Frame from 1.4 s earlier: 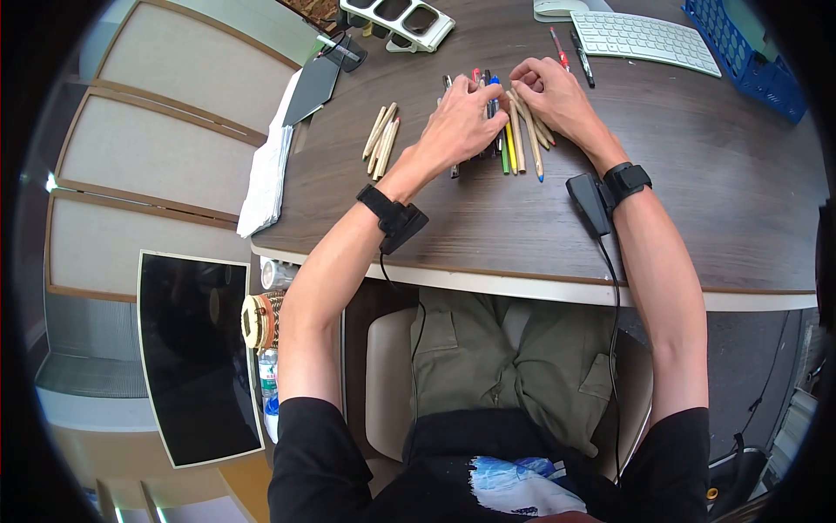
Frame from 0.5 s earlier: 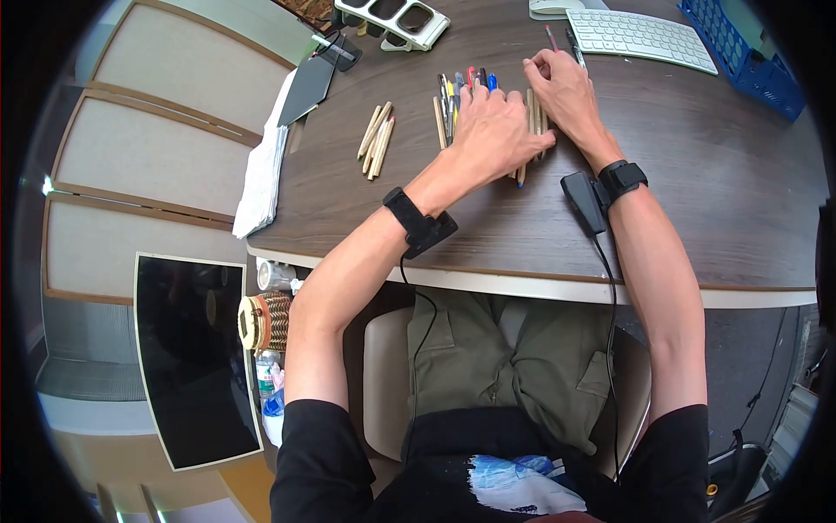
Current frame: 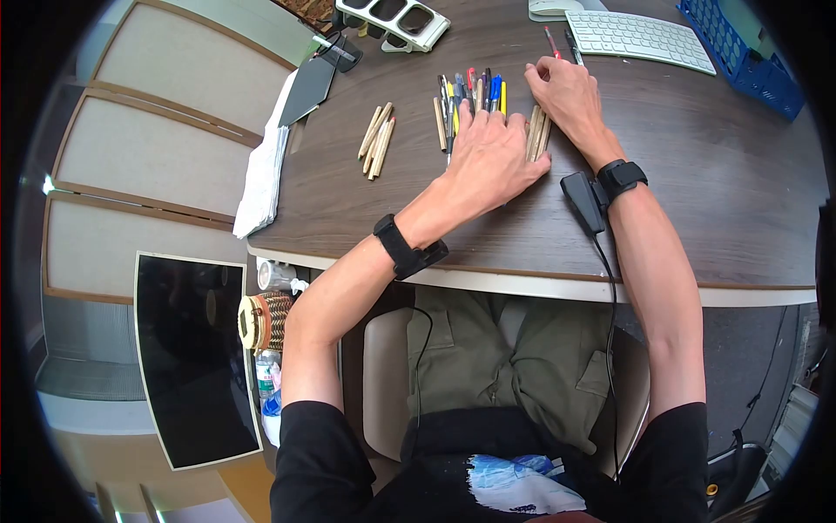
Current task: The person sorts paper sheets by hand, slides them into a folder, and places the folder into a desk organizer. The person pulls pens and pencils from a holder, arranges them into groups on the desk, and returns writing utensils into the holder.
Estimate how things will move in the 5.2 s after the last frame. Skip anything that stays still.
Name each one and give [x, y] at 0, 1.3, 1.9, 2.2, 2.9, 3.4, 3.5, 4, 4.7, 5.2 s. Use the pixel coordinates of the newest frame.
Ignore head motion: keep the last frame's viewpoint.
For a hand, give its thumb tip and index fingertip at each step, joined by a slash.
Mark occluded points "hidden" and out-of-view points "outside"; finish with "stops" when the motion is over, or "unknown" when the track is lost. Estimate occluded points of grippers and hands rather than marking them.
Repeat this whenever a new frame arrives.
bunch of wooden pencils: [537, 136] [529, 165] [429, 220] [410, 194] [406, 152] [403, 125] [401, 127] [392, 138] [396, 131] [396, 132]
small group of wooden pencils: [376, 140] [376, 140] [376, 140] [376, 140] [376, 140] [376, 140] [376, 140] [376, 140] [371, 121] [373, 121]
wooden pencil: [479, 94] [479, 94] [479, 94] [479, 94] [479, 94] [479, 94] [479, 94] [478, 99] [410, 126] [412, 128]
blue-capped pen: [495, 94] [491, 107] [488, 111] [486, 113] [488, 112] [489, 111] [487, 111] [490, 118] stops
left hand: [543, 160]/[515, 124] [528, 183]/[511, 160] [429, 236]/[421, 217] [412, 208]/[401, 192] [435, 131]/[428, 116] [418, 126]/[417, 114] [450, 120]/[446, 111] [471, 120]/[463, 104] [408, 147]/[387, 137] unknown
right hand: [529, 67]/[539, 78] [502, 84]/[518, 106] stops

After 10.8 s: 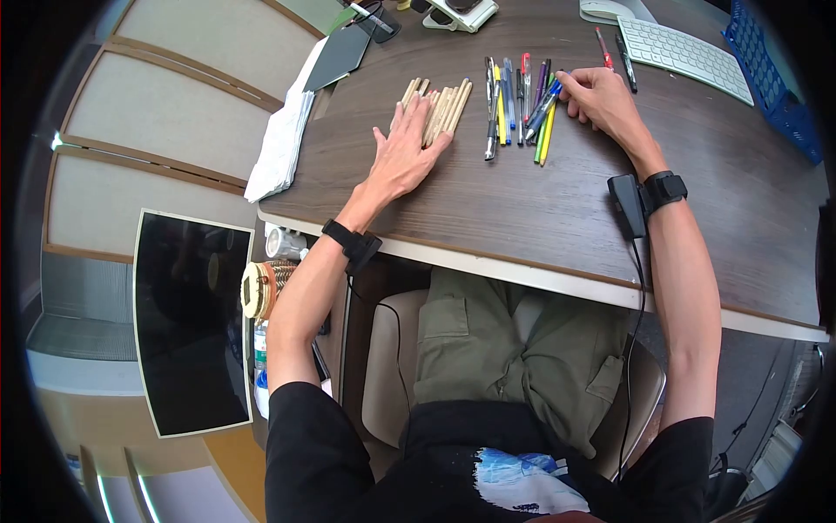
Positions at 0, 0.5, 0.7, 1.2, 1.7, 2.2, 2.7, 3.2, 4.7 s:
bunch of wooden pencils: [440, 112] [436, 130] [435, 137] [436, 136] [433, 119] stops
small group of wooden pencils: [413, 95] hidden hidden hidden [413, 115] stops

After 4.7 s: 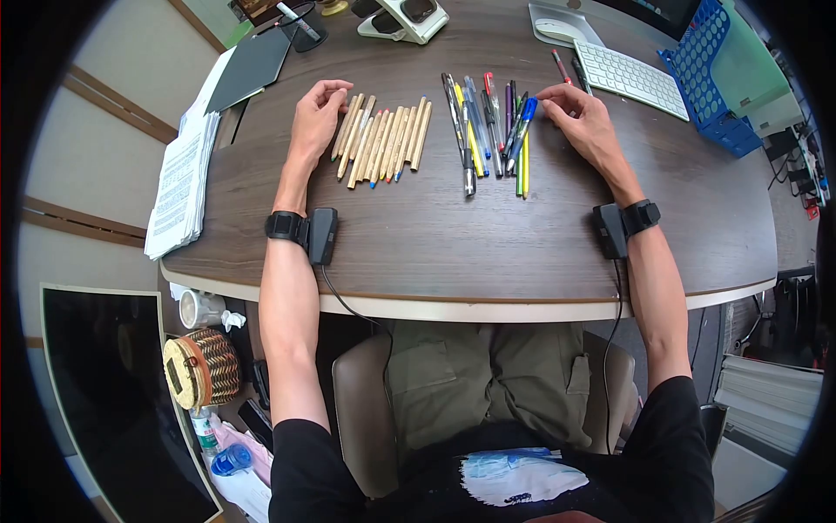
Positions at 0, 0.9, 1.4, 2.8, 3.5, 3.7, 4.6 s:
blue-capped pen: [521, 127] [521, 127] [521, 127] [521, 127] [523, 128] [531, 140] [560, 82]
right hand: [546, 105]/[542, 101] [581, 75]/[581, 83] unknown

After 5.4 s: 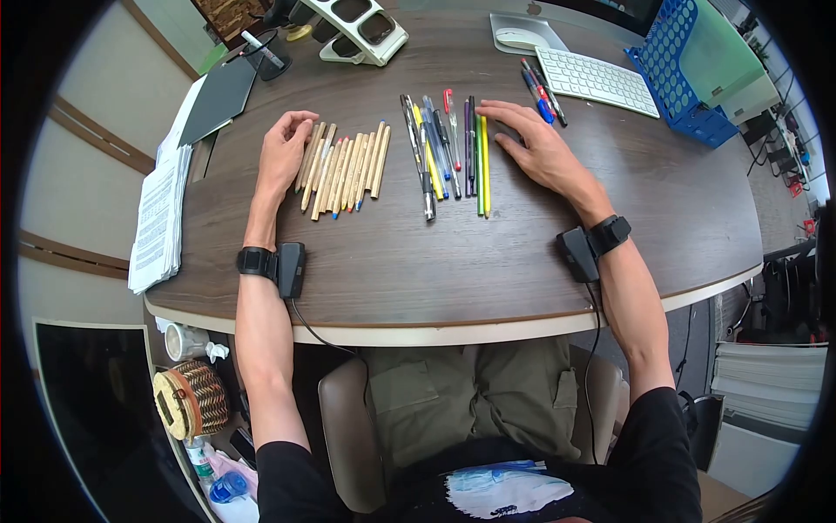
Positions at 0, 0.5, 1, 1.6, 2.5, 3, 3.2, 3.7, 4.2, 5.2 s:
slim black pen: [472, 136] [478, 135] [473, 140] [522, 102] stops
clear pen with black grip: [426, 178] [426, 178] [426, 178] [426, 178] [426, 178] [420, 174] [418, 168] [502, 96] [517, 99] [525, 102]
right hand: [498, 138]/[479, 111] [495, 140]/[482, 123] [498, 143]/[496, 132] [534, 118]/[544, 117] [459, 192]/[445, 172] [443, 231]/[429, 214] [443, 224]/[434, 209] [502, 125]/[501, 112] [523, 127]/[522, 118] [474, 400]/[524, 315]

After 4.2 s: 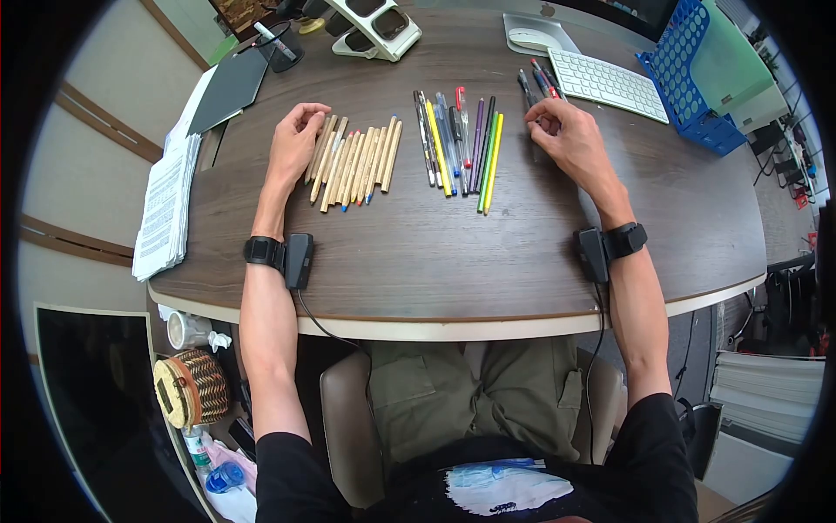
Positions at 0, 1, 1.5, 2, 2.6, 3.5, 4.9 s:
black gel pen: [457, 141] [457, 141] [457, 141] [457, 141] [457, 141] [454, 133] [508, 94]
right hand: [535, 127]/[534, 118] [482, 394]/[534, 311] outside/[540, 437] outside/[498, 451] [466, 197]/[466, 163] [476, 163]/[480, 150] [480, 151]/[488, 137]

